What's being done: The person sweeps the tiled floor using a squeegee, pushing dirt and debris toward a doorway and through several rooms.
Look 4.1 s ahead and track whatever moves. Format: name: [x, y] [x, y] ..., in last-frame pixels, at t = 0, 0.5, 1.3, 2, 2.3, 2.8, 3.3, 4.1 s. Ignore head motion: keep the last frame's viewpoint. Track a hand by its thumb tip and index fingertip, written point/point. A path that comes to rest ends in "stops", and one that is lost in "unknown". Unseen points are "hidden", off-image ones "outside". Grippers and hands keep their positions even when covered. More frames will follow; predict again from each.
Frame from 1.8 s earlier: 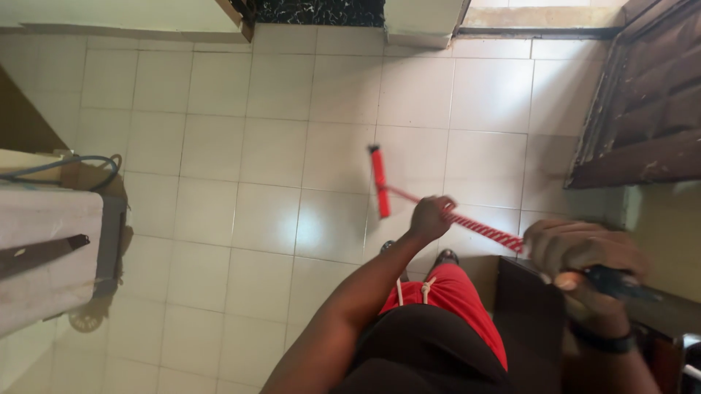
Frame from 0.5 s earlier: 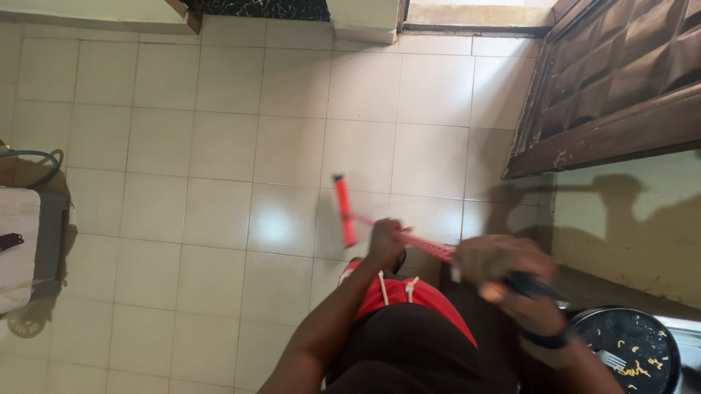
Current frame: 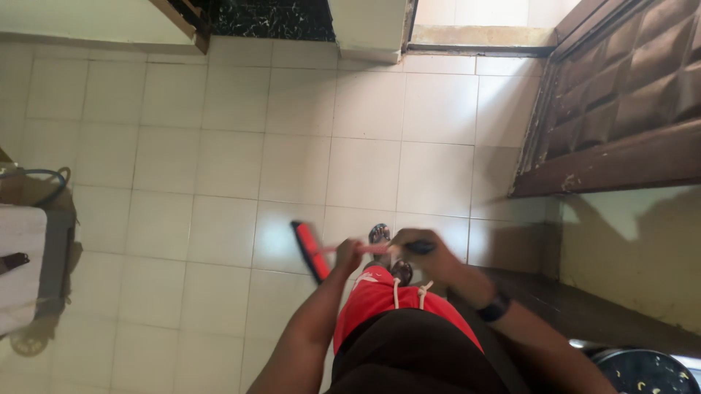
red long-handled broom: [346, 248] [401, 157] [394, 128] [352, 130] [381, 100] [365, 46] [322, 69] [275, 69]
left hand: [366, 244]/[364, 243] [428, 171]/[420, 176] [412, 144]/[405, 148] [365, 153]/[357, 152] [394, 126]/[392, 121] [385, 92]/[379, 97] [350, 96]/[342, 102] [301, 101]/[298, 95]
right hand: [393, 252]/[391, 251] [435, 183]/[452, 186] [440, 104]/[437, 102] [415, 89]/[418, 92] [439, 61]/[437, 59] outside [356, 37]/[352, 35] [307, 36]/[313, 31]

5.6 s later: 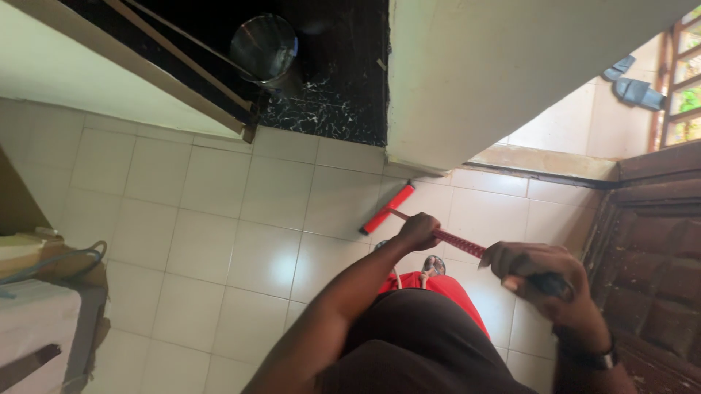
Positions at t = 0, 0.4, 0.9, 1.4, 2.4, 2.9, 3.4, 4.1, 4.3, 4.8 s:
red long-handled broom: [422, 225] [365, 198] [444, 237] [421, 256] [485, 271] [582, 257] [608, 363] outside outside outside
left hand: [439, 235]/[433, 236] [378, 208]/[380, 206] [455, 250]/[445, 250] [415, 255]/[415, 257] [475, 270]/[467, 270] [567, 257]/[553, 255] [567, 368]/[544, 356] outside outside outside
right hand: [503, 283]/[515, 287] [404, 256]/[408, 258] [550, 326]/[554, 329] [510, 325]/[521, 322] [608, 277]/[608, 294] outside outside outside outside outside

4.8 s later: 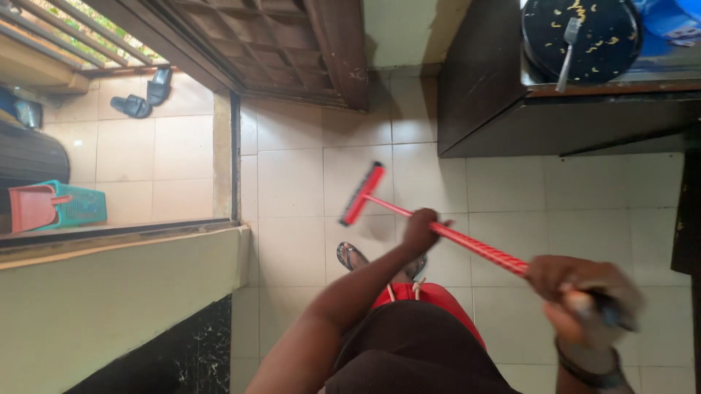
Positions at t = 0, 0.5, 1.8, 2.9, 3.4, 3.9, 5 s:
red long-handled broom: [424, 222] [435, 231] [389, 171] [430, 103] [471, 18] [421, 58] [348, 102]
left hand: [451, 223]/[432, 228] [448, 233]/[439, 236] [408, 180]/[397, 182] [443, 134]/[433, 138] [477, 49]/[473, 47] [428, 85]/[423, 84] [388, 117]/[380, 126]
right hand: [557, 298]/[561, 283] [539, 259]/[534, 265] [469, 183]/[463, 188] [575, 36]/[576, 34] outside outside [412, 28]/[419, 47]

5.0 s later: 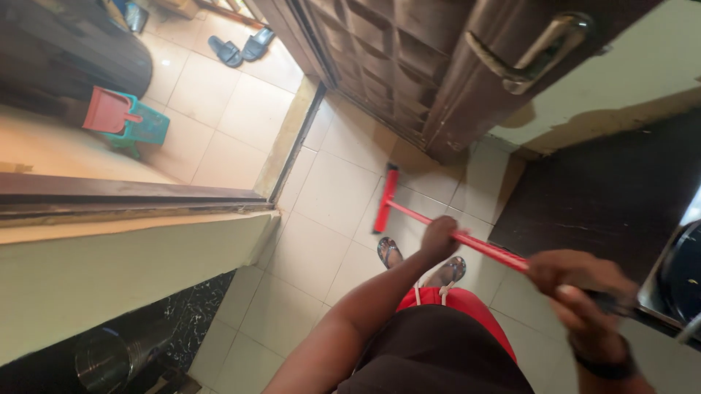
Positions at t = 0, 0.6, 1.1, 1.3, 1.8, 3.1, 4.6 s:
red long-handled broom: [440, 229] [378, 208] [426, 172] [398, 171] [412, 145] [316, 141] [243, 234]
left hand: [467, 233]/[455, 237] [401, 210]/[393, 216] [451, 182]/[450, 178] [421, 178]/[417, 175] [441, 158]/[437, 155] [359, 139]/[355, 147] [275, 218]/[273, 225]
right hand: [567, 288]/[561, 299] [429, 241]/[439, 250] [482, 151]/[491, 164] [464, 151]/[471, 162] [483, 100]/[491, 118] [320, 113]/[336, 116] [222, 189]/[232, 190]

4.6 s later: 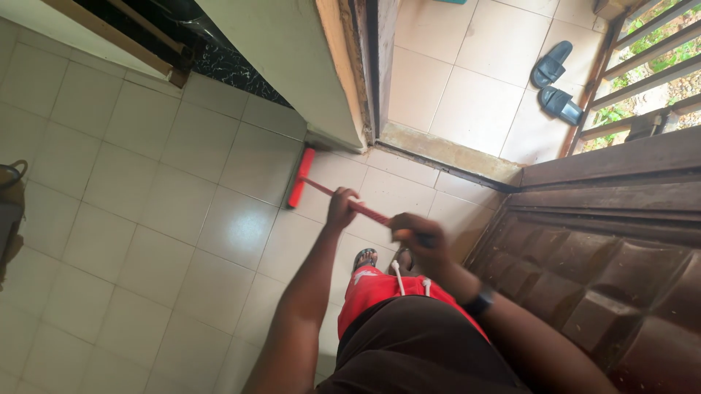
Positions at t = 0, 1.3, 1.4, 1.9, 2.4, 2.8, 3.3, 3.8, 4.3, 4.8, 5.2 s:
red long-handled broom: [344, 200] [454, 220] [446, 226] [426, 229] [505, 207] [491, 231] [483, 184] [489, 223] [490, 191] [530, 222] [545, 201]
left hand: [362, 203]/[355, 200] [467, 225]/[465, 229] [460, 232]/[452, 235] [436, 240]/[430, 239] [520, 221]/[502, 221] [499, 259]/[488, 255] [488, 214]/[472, 211] [495, 257]/[483, 254] [489, 213]/[474, 213] [523, 244]/[519, 243] [539, 220]/[523, 220]
right hand: [397, 233]/[396, 234] [577, 275]/[560, 277] [583, 303]/[571, 317] [512, 240]/[502, 246] [700, 272]/[680, 266] [579, 248]/[572, 259] [549, 228]/[551, 250] [589, 249]/[567, 254] [584, 246]/[568, 260] [676, 252]/[657, 271] [678, 258]/[665, 278]

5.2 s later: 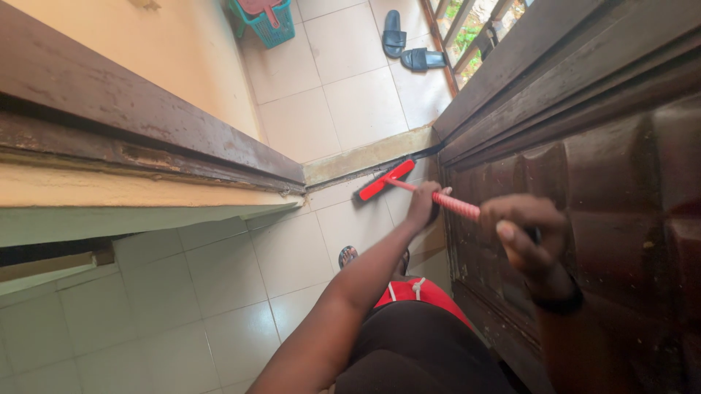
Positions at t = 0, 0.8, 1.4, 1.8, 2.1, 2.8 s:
red long-handled broom: [426, 194] [359, 224] [330, 273] [277, 231] [240, 210] [240, 195]
left hand: [448, 192]/[439, 197] [384, 217]/[376, 222] [365, 256]/[355, 262] [308, 208]/[304, 217] [259, 190]/[257, 187] [247, 185]/[249, 190]
right hand: [504, 227]/[513, 240] [373, 279]/[385, 288] [318, 341]/[330, 335] [243, 241]/[228, 215] [218, 206]/[209, 192] [218, 194]/[225, 185]

